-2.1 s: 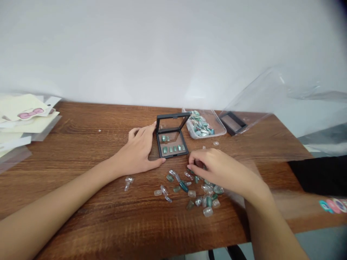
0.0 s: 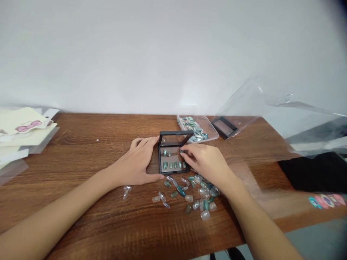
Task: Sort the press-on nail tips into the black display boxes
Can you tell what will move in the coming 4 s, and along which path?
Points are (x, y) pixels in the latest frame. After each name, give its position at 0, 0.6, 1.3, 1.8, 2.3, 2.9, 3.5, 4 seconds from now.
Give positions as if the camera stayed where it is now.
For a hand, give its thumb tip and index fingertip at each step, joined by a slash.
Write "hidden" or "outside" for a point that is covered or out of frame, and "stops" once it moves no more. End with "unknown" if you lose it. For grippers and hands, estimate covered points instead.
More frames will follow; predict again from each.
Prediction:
black hinged display box: (175, 153) (172, 150) (172, 150) (172, 150) (172, 150) (172, 150) (172, 149) (169, 145)
left hand: (165, 178)/(163, 139) (164, 178)/(163, 138) (164, 172)/(161, 135) (164, 172)/(160, 136) (164, 171)/(160, 136) (164, 172)/(160, 135) (164, 172)/(160, 134) (164, 168)/(158, 132)
right hand: (185, 153)/(183, 151) (184, 153)/(182, 151) (186, 189)/(181, 190) (188, 185)/(183, 189) (183, 190)/(178, 191) (191, 186)/(184, 188) (195, 159)/(190, 160) (197, 155)/(195, 158)

